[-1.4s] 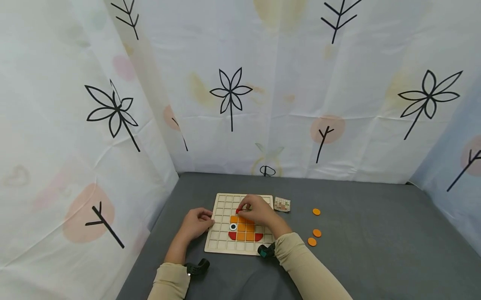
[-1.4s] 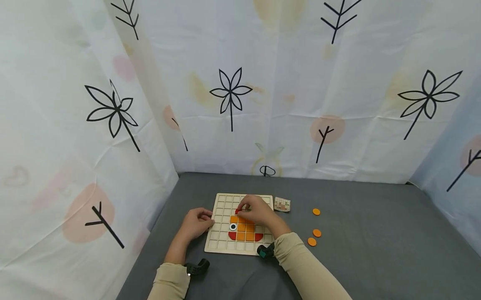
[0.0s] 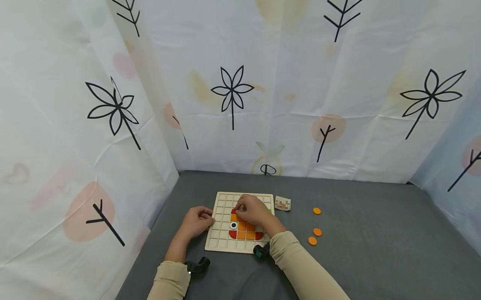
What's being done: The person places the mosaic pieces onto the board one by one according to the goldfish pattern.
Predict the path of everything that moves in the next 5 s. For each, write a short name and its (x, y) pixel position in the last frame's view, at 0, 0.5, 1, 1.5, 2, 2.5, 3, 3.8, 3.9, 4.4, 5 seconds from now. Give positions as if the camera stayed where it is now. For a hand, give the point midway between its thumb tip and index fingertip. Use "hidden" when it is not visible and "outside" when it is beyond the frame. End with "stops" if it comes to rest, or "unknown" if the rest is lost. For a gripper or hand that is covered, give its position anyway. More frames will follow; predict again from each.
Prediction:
orange round mosaic piece: (317, 232) (317, 232) (317, 232) (317, 232) (317, 232) (317, 232) (317, 232) (317, 232) (317, 232) (318, 232) (295, 224)
right hand: (234, 213) (234, 213) (235, 213) (234, 212) (234, 212) (235, 213) (263, 209) (317, 235) (317, 235) (316, 235) (294, 226)

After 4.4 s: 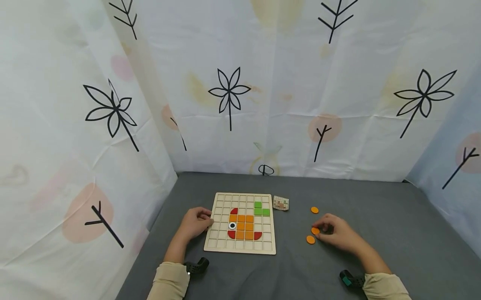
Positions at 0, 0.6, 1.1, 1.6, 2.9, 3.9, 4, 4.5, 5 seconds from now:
orange round mosaic piece: (316, 231) (293, 223) (252, 224) (228, 230) (222, 234) stops
right hand: (314, 234) (292, 225) (250, 226) (225, 233) (220, 236) (286, 231) (295, 232) (311, 240) (310, 243)

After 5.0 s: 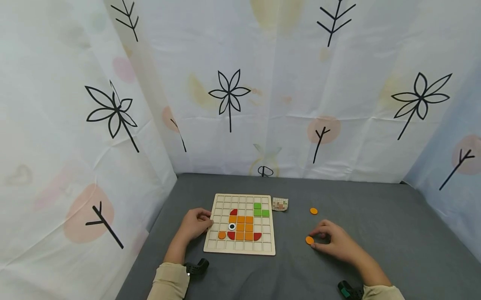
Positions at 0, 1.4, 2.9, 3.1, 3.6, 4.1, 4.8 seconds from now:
orange round mosaic piece: (310, 240) (242, 221) (216, 226) stops
right hand: (310, 243) (242, 225) (214, 228) (214, 227) (214, 227) (231, 216) (310, 208)

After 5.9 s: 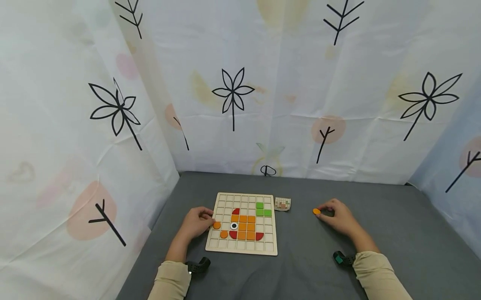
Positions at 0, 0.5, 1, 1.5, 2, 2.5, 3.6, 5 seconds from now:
orange round mosaic piece: (316, 212) (309, 207) (263, 201) (229, 207) (221, 211) stops
right hand: (318, 215) (309, 209) (262, 204) (227, 210) (219, 214) stops

